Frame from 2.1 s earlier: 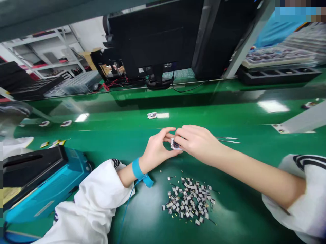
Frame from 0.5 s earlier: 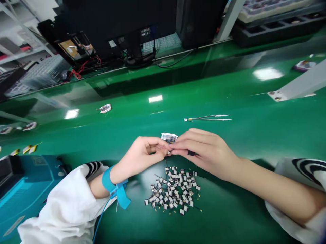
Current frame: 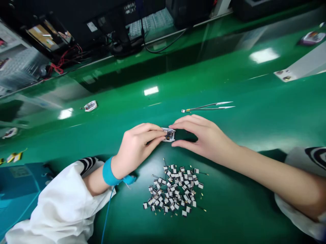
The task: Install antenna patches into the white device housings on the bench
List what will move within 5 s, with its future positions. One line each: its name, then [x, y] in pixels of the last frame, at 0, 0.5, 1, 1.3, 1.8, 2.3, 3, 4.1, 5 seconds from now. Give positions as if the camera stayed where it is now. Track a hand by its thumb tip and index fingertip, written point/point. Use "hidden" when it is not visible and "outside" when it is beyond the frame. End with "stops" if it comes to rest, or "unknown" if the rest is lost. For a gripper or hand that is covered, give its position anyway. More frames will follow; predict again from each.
white device housing: [168, 135] [169, 134] [170, 133] [170, 134] [171, 134] [171, 134] [169, 134] [168, 135] [167, 128]
black plastic pry tool: [188, 140] [185, 132] [185, 132] [185, 132] [185, 132] [185, 132] [193, 126] [176, 139] [183, 121]
left hand: [165, 139]/[168, 135] [165, 140]/[170, 137] [167, 140]/[170, 139] [167, 139]/[171, 139] [167, 138]/[172, 137] [167, 138]/[171, 137] [168, 139]/[170, 139] [165, 138]/[165, 142] [165, 137]/[170, 134]
right hand: [173, 143]/[170, 130] [173, 143]/[168, 126] [173, 140]/[170, 131] [173, 141]/[171, 131] [174, 140]/[171, 132] [174, 141]/[171, 131] [185, 129]/[179, 120] [175, 138]/[180, 145] [174, 125]/[177, 124]

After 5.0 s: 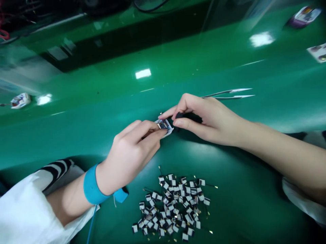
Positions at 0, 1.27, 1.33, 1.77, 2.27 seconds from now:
white device housing: [164, 127] [165, 130] [167, 130] [168, 130] [170, 130]
black plastic pry tool: [187, 117] [187, 126] stops
left hand: [160, 138]/[166, 133] [167, 139]/[163, 141] [167, 139]/[163, 140] [163, 140]/[165, 138] [157, 141]/[165, 137]

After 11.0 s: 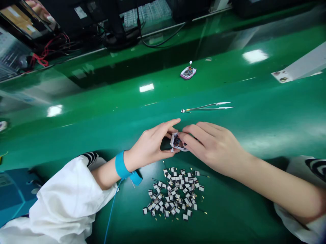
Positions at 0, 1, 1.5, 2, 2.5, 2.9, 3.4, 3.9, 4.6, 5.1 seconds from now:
white device housing: [179, 142] [176, 139] [176, 139] [163, 137] [113, 95] [110, 101] stops
purple and white device housing: [188, 73] [188, 73] [188, 73] [188, 73] [170, 78] [170, 84] [175, 143] [179, 140] stops
black plastic pry tool: hidden hidden [190, 138] hidden hidden hidden [193, 138] [196, 136] [193, 134] [193, 133]
small antenna patch with wire: hidden hidden hidden hidden hidden [168, 173] [155, 151] hidden hidden hidden
left hand: [176, 151]/[182, 122] [175, 149]/[174, 120] [175, 151]/[174, 123] [167, 150]/[164, 121] [117, 101]/[104, 83] [174, 183]/[174, 173] [153, 154]/[158, 154] [175, 148]/[181, 145] [174, 145]/[179, 141] [172, 147]/[177, 142]
right hand: [186, 137]/[185, 138] [179, 132]/[177, 132] [180, 135]/[180, 135] [164, 135]/[165, 132] [176, 81]/[166, 67] [174, 91]/[170, 65] [180, 146]/[173, 135] [183, 148]/[177, 125] [181, 145]/[176, 129] [181, 145]/[176, 128]

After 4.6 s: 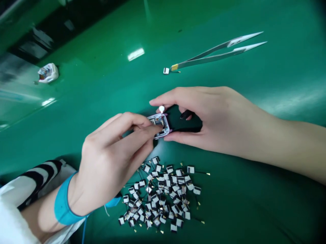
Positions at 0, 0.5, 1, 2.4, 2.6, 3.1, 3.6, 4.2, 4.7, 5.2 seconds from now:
purple and white device housing: [158, 126] [164, 128] [165, 130] [173, 132] [173, 132] [176, 133] [173, 132] [174, 134] [170, 134] [153, 128]
black plastic pry tool: [186, 115] [186, 113] [187, 113] [188, 118] [188, 119] [189, 121] hidden hidden [186, 121] [201, 96]
left hand: [153, 139]/[162, 131] [151, 141]/[159, 132] [149, 143]/[161, 132] [148, 140]/[159, 127] [149, 139]/[159, 127] [149, 141]/[153, 128] [146, 143]/[150, 130] [149, 141]/[152, 130] [149, 141]/[152, 131] [154, 135]/[162, 132]
right hand: [166, 136]/[155, 110] [167, 135]/[156, 107] [169, 134]/[162, 106] [171, 139]/[164, 109] unknown

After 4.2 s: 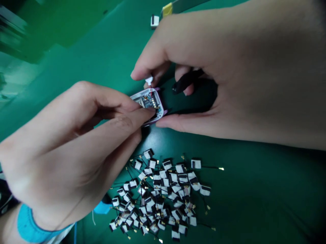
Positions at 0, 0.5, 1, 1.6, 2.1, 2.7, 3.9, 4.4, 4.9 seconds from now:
purple and white device housing: hidden [149, 107] [142, 107] [139, 106] [137, 106] [134, 107] [171, 127] hidden hidden
left hand: [137, 131]/[139, 116] [137, 132]/[140, 119] [137, 122]/[150, 117] [129, 120]/[139, 127] [128, 121]/[136, 130] [130, 123]/[133, 132] unknown

